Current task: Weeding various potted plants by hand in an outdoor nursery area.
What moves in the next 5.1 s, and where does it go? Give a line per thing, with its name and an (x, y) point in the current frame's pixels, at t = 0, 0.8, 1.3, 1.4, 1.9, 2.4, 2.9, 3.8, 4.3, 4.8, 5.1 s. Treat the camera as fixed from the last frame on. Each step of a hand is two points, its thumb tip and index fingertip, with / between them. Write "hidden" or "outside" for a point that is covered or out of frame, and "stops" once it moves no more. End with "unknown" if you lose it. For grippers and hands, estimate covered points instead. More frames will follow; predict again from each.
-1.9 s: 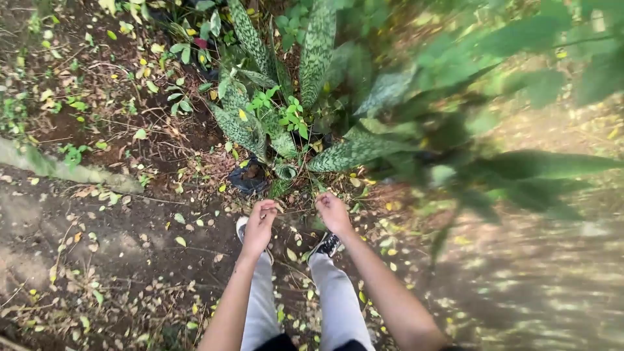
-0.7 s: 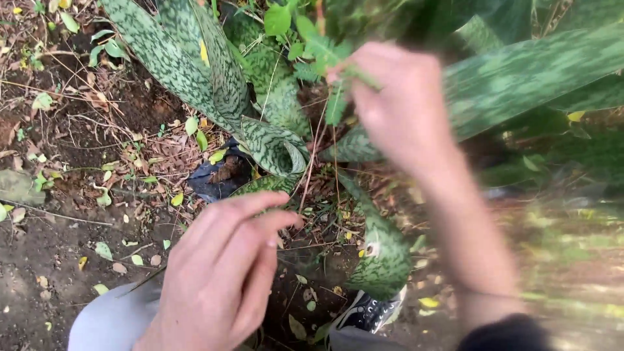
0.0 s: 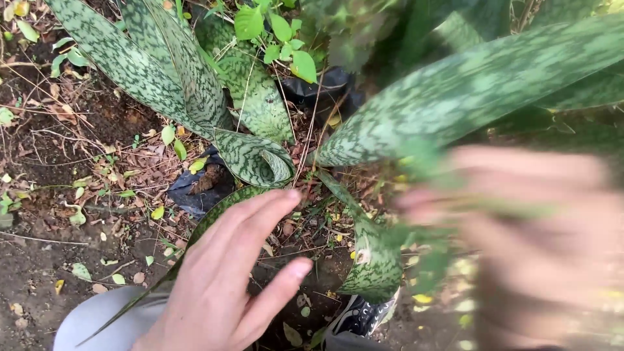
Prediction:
feathery green weed: (427, 200) (326, 156) (299, 55) (258, 77) hidden hidden hidden hidden hidden hidden hidden
left hand: (303, 267)/(295, 195) (254, 222)/(252, 176) (229, 232)/(253, 199) (229, 239)/(254, 200) (253, 250)/(270, 212) (286, 262)/(296, 226) (310, 252)/(308, 203) (312, 229)/(315, 194) (318, 235)/(320, 199) (320, 233)/(322, 199) (319, 238)/(322, 204)
right hand: (453, 206)/(414, 210) (299, 138)/(291, 144) (309, 85)/(306, 97) (302, 63)/(292, 65) (484, 190)/(472, 186) (363, 167)/(373, 161) (366, 167)/(366, 175) (393, 150)/(386, 150) (363, 151)/(355, 142) (434, 195)/(437, 167) (353, 137)/(367, 135)

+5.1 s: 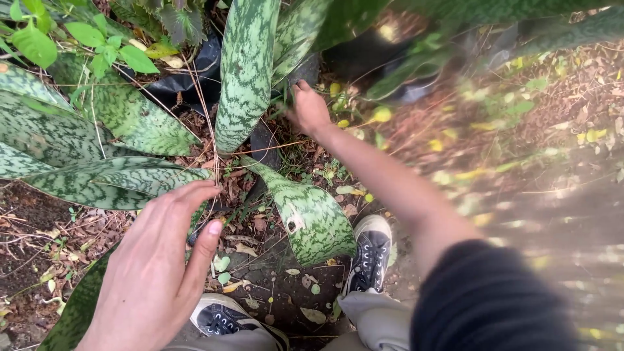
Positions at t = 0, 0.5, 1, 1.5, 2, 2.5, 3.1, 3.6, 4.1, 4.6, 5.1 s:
left hand: (218, 227)/(215, 190) (212, 224)/(209, 187) (208, 223)/(206, 186) (209, 227)/(210, 189) (212, 231)/(211, 194) (226, 232)/(229, 196) (221, 237)/(223, 199) (245, 285)/(258, 276) (236, 275)/(250, 254) (233, 266)/(237, 270) outside
right hand: (274, 104)/(289, 95) (273, 105)/(267, 108) (300, 118)/(299, 130) (363, 144)/(365, 131) (307, 123)/(310, 123) (320, 145)/(320, 148) (415, 144)/(423, 134) (251, 170)/(259, 169) (251, 161)/(250, 166) (201, 150)/(203, 158) (145, 137)/(158, 123)

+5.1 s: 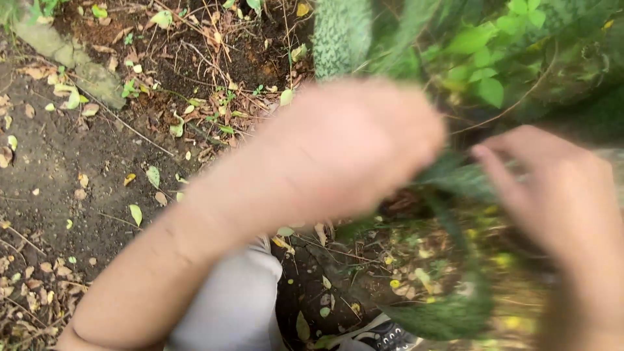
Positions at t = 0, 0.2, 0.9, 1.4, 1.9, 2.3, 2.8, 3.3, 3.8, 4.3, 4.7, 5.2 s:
left hand: (407, 151)/(416, 148) (321, 16)/(324, 26) outside/(357, 9) unknown

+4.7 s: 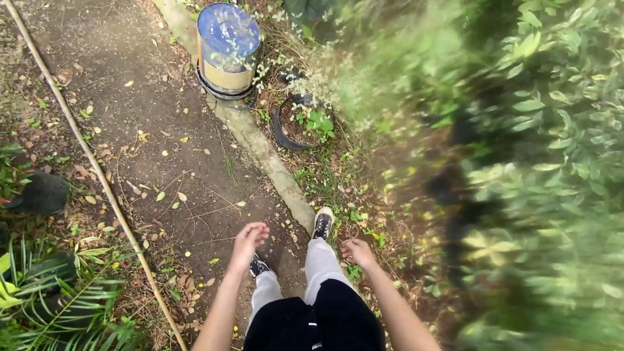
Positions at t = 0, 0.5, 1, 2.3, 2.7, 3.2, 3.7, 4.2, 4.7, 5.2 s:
left hand: (260, 227)/(266, 225) (304, 212)/(309, 210) (298, 167)/(301, 166) (303, 164)/(300, 148) (304, 155)/(298, 142) (307, 147)/(304, 137) (304, 147)/(302, 138) (303, 148)/(302, 139) (308, 151)/(309, 139) (312, 150)/(314, 150)
right hand: (346, 243)/(343, 243) (338, 204)/(336, 208) (317, 164)/(316, 165) (318, 136)/(325, 129) (316, 135)/(321, 128) (317, 138)/(318, 132) (320, 139)/(321, 134) (322, 140)/(320, 138) (314, 146)/(311, 144) (313, 148)/(310, 146)

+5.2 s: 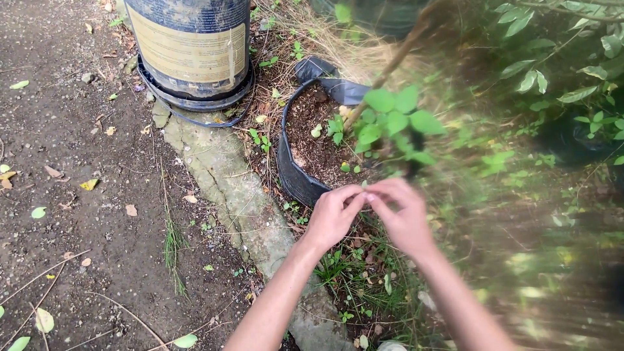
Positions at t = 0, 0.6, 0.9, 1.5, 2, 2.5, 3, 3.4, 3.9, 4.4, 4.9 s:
thin-stemmed weed sprig: (414, 154) (406, 164) (401, 170) (389, 183) (462, 120) (450, 60) (461, 69) (457, 92) (444, 80) (449, 74) (457, 84)
left hand: (369, 201)/(372, 203) (356, 195)/(361, 190) (361, 196)/(362, 178) (380, 198)/(388, 191) (365, 186)/(362, 172) (352, 187)/(350, 176) stops
right hand: (371, 197)/(364, 191) (393, 178)/(394, 173) (382, 183)/(380, 182) (385, 198)/(385, 176) (463, 95)/(456, 96) (452, 26)/(446, 30) (464, 33)/(461, 30) (464, 61)/(461, 57) (445, 59)/(438, 60) (452, 42)/(446, 42) (464, 56)/(456, 54)

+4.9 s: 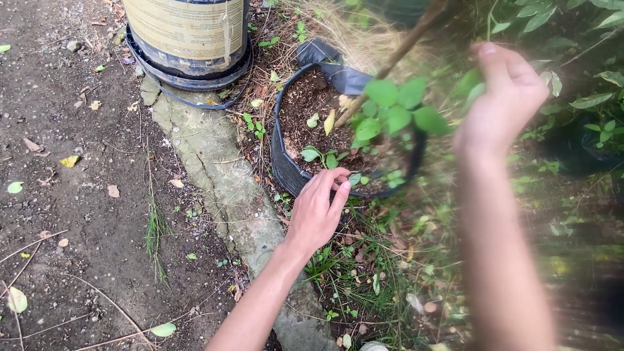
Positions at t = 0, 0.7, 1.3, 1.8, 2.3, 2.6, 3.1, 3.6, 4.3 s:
tall broad-leaved weed: (399, 108) (399, 108) (399, 108) (399, 108) (399, 108) (399, 108) (403, 103) (490, 153) (258, 236)
small round-leaved weed seedling: (320, 156) (320, 156) (320, 156) (314, 154) (342, 188) (318, 268) (321, 263) stops
thin-stemmed weed sprig: (473, 80) (451, 100) hidden hidden hidden hidden hidden hidden hidden
left hand: (347, 184)/(347, 174) (349, 184)/(349, 174) (333, 189)/(334, 164) (312, 194)/(313, 163) (300, 184)/(301, 156) (313, 188)/(321, 166) (329, 189)/(334, 163) (328, 188)/(331, 168) (327, 192)/(331, 175)
right hand: (485, 47)/(475, 45) (464, 73)/(453, 72) (384, 172)/(386, 150) (324, 167)/(327, 163) (345, 208)/(335, 208) (333, 265)/(330, 251) (377, 146)/(371, 139) (431, 167)/(427, 181) (400, 175)/(395, 169)

